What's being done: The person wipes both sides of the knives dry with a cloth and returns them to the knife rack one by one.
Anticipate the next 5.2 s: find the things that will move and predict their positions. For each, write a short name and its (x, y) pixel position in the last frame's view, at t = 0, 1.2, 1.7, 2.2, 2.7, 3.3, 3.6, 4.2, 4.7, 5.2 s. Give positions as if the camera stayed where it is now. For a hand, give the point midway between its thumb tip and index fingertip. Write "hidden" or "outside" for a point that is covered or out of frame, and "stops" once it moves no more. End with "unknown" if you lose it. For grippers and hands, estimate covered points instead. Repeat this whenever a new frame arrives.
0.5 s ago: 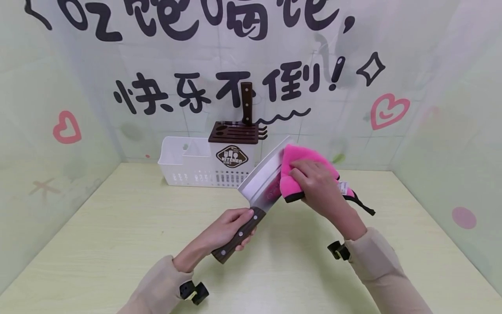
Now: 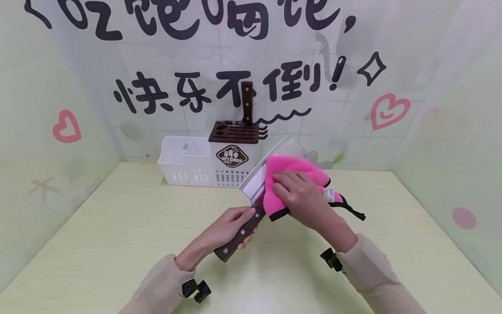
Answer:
steel cleaver with brown handle: (261, 196) (261, 198) (262, 200) (259, 204) (253, 204) (253, 201) stops
pink cloth with black trim: (296, 185) (294, 185) (308, 174) (315, 169) (324, 170) (317, 178) (309, 183) (320, 175) (306, 188) (302, 197)
left hand: (250, 218) (251, 223) (247, 228) (241, 229) (231, 219) (224, 212) (227, 210) stops
right hand: (266, 191) (266, 191) (281, 180) (294, 173) (309, 170) (295, 183) (283, 189) (297, 177) (280, 192) (272, 203)

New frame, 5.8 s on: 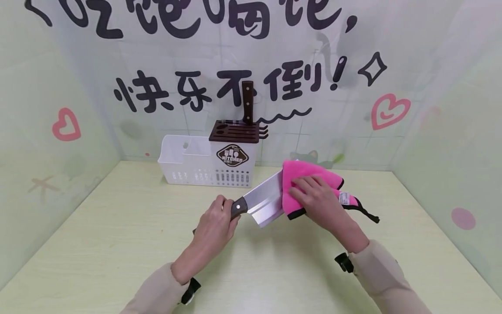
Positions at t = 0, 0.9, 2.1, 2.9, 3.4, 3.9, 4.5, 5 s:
steel cleaver with brown handle: (256, 201) (253, 202) (257, 202) (254, 205) (250, 206) (243, 204) (241, 199) (241, 199)
pink cloth with black trim: (312, 188) (335, 179) (292, 201) (312, 184) (320, 184) (329, 191) (314, 216) (311, 220)
left hand: (229, 211) (225, 212) (231, 211) (227, 214) (223, 215) (216, 215) stops
right hand: (285, 195) (312, 179) (262, 208) (287, 191) (297, 188) (308, 191) (291, 216) (283, 226)

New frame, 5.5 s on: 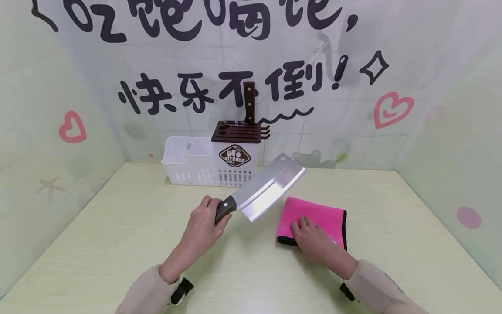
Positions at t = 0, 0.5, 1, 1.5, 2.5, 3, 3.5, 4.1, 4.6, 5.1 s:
steel cleaver with brown handle: (246, 199) (247, 194) (255, 191) (257, 190) (258, 183) (252, 177) (253, 172) (254, 173) (254, 156) (248, 111)
left hand: (219, 210) (220, 203) (226, 193) (228, 192) (235, 182) (246, 151) (249, 131) (253, 137) (250, 120) (243, 69)
right hand: (289, 236) (286, 234) (258, 189) (234, 191) (234, 186) (234, 175) (237, 166) (240, 166) (238, 143) (231, 94)

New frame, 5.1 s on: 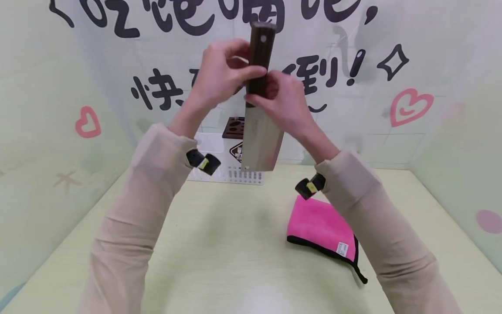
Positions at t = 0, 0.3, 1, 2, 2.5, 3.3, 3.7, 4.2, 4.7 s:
steel cleaver with brown handle: (261, 107) (256, 77) (248, 63) (246, 67) (247, 80) (247, 102) (248, 111) (248, 121) (247, 128)
left hand: (257, 64) (249, 29) (237, 15) (236, 21) (239, 39) (238, 67) (239, 78) (241, 91) (240, 102)
right hand: (244, 90) (240, 61) (235, 45) (234, 51) (235, 65) (236, 83) (236, 86) (239, 97) (239, 108)

